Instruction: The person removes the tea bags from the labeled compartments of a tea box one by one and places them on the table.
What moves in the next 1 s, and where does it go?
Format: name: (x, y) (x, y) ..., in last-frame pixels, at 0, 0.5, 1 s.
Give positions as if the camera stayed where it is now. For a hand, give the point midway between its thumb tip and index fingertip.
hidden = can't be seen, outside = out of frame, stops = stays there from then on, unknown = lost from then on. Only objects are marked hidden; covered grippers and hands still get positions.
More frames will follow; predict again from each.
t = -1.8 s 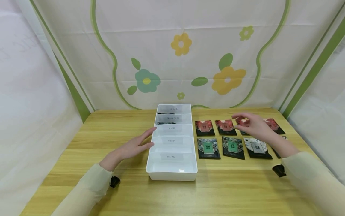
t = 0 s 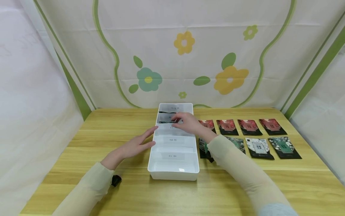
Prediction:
teal and black floral tea bag: (168, 122) (170, 119) (178, 115)
right hand: (171, 124) (174, 121) (183, 112)

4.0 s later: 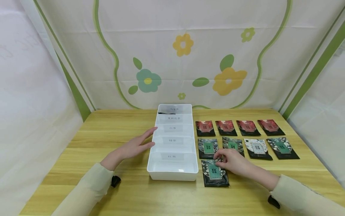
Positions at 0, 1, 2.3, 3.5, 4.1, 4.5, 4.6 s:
right hand: (215, 164) (218, 162) (194, 126) (174, 112) (172, 116) (175, 114) (176, 113)

